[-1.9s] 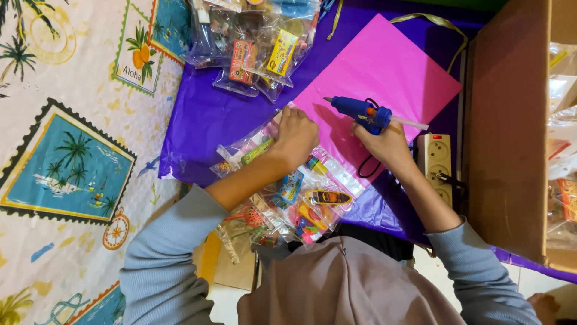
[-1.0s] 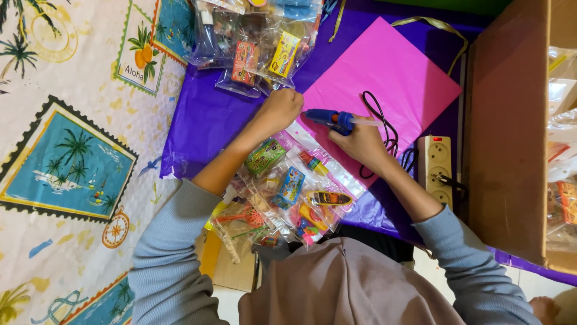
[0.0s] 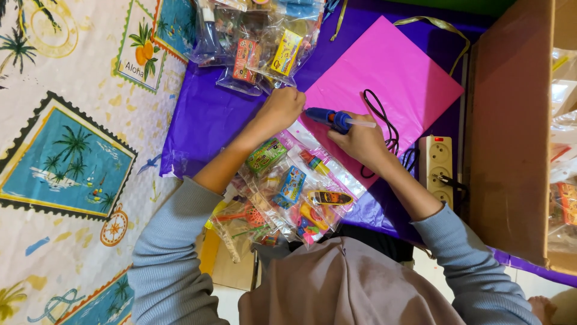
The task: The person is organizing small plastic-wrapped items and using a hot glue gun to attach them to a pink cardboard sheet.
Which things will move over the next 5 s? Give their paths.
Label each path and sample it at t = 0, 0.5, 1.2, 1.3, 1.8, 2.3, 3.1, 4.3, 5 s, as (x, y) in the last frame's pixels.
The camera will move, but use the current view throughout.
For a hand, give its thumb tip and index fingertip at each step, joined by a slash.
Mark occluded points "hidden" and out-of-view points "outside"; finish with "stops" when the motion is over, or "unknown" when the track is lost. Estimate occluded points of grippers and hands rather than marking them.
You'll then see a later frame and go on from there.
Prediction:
blue hot glue gun: (331, 118) (330, 118) (336, 122) (337, 122) (366, 117) (364, 117) (359, 120) (365, 124) (367, 125)
left hand: (303, 98)/(298, 109) (303, 99)/(298, 108) (304, 97)/(300, 110) (306, 97)/(300, 110) (319, 127)/(307, 120) (307, 135)/(303, 115) (306, 141)/(301, 114) (314, 139)/(311, 136) (315, 136)/(313, 133)
right hand: (327, 134)/(338, 127) (328, 134)/(337, 128) (333, 138)/(346, 135) (335, 140)/(348, 136) (361, 140)/(372, 131) (357, 138)/(367, 131) (354, 140)/(366, 136) (358, 143)/(371, 141) (357, 144)/(367, 139)

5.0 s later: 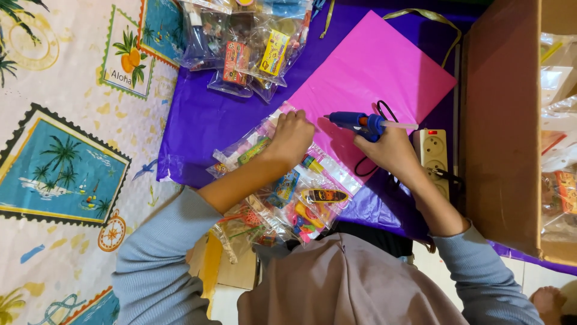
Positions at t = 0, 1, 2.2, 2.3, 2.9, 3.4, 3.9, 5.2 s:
blue hot glue gun: (358, 122) (331, 124) (330, 125) (330, 125) (333, 128) (336, 128) (359, 126) (358, 125)
left hand: (308, 134)/(306, 131) (297, 108)/(296, 110) (295, 110)/(293, 111) (295, 110)/(293, 111) (296, 111)/(294, 113) (296, 111)/(294, 113) (302, 126)/(301, 124) (309, 140)/(305, 126)
right hand: (348, 141)/(358, 135) (326, 139)/(338, 131) (328, 139)/(340, 137) (328, 140)/(341, 137) (329, 143)/(342, 140) (333, 146)/(347, 142) (355, 145)/(371, 139) (357, 145)/(372, 144)

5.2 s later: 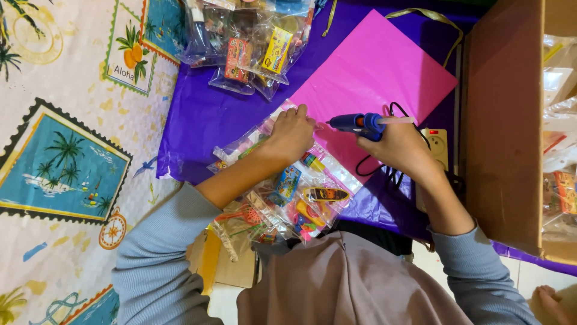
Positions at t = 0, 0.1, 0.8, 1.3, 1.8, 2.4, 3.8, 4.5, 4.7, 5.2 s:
blue hot glue gun: (360, 124) (360, 123) (351, 136) (343, 130) (342, 130) (344, 132) (349, 134) (348, 133) (348, 132) (343, 125)
left hand: (310, 139)/(306, 124) (309, 133)/(306, 124) (302, 126)/(307, 123) (304, 125)/(308, 122) (304, 126)/(306, 122) (303, 126)/(305, 123) (304, 128)/(307, 124) stops
right hand: (358, 144)/(373, 143) (355, 145)/(369, 141) (347, 153)/(357, 145) (339, 145)/(350, 140) (340, 144)/(350, 141) (342, 147)/(352, 143) (347, 152)/(356, 146) (347, 150)/(357, 145) (346, 150)/(356, 141) (345, 144)/(360, 135)

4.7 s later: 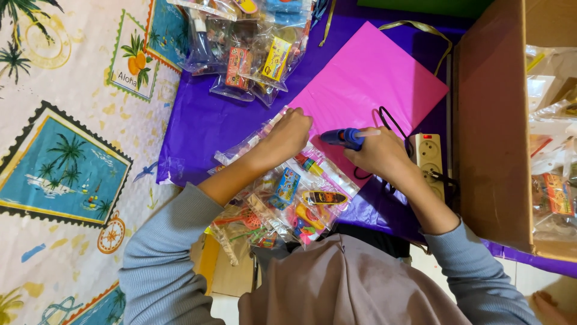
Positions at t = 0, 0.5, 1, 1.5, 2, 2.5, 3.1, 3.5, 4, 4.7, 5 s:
blue hot glue gun: (345, 137) (340, 130) (359, 129) (361, 127) (355, 128) (354, 129) (410, 91) (416, 93) (409, 98) (379, 132) (367, 143)
left hand: (302, 134)/(305, 129) (302, 137)/(305, 131) (305, 141)/(307, 137) (306, 141)/(310, 133) (312, 146)/(312, 133) (315, 153)/(317, 138) (321, 155)/(319, 142) (320, 156)/(317, 142) (319, 154)/(318, 140) (310, 145)/(313, 135) (307, 136)/(309, 137)
right hand: (344, 154)/(353, 146) (343, 149)/(357, 140) (358, 148)/(370, 142) (361, 149)/(364, 131) (371, 150)/(367, 125) (369, 150)/(364, 124) (381, 149)/(380, 100) (403, 160)/(390, 104) (390, 142)/(377, 109) (366, 149)/(372, 141) (360, 158)/(369, 151)

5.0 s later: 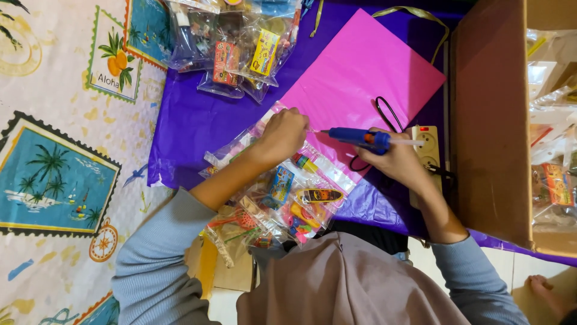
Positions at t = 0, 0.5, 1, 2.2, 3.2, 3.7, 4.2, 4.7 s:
blue hot glue gun: (362, 138) (342, 144) (350, 145) (358, 123) stops
left hand: (301, 132)/(303, 133) (303, 131)/(305, 132) (301, 146)/(301, 143) (304, 144)/(311, 137) (311, 150)/(307, 148) stops
right hand: (356, 154)/(364, 147) (342, 159)/(348, 143) (356, 162)/(359, 143) (368, 144)/(374, 114) (327, 128)/(335, 134) (328, 127)/(335, 133) (329, 127)/(336, 133) (327, 128)/(330, 134)

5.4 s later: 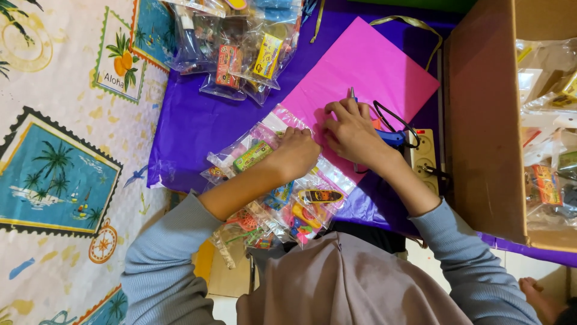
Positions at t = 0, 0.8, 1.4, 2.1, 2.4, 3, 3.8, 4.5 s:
left hand: (313, 155)/(309, 151) (315, 153)/(311, 151) (319, 139)/(324, 141) (320, 139)/(320, 140) (319, 141)/(319, 139) (319, 135)/(318, 134) (357, 152)/(359, 142) (402, 161)/(401, 157)
right hand: (328, 138)/(329, 132) (341, 134)/(343, 125) (363, 123)/(358, 123) (360, 143)/(360, 140) (368, 146)/(365, 138) (370, 174)/(371, 170) (390, 171)/(394, 166) (397, 165)/(401, 165)

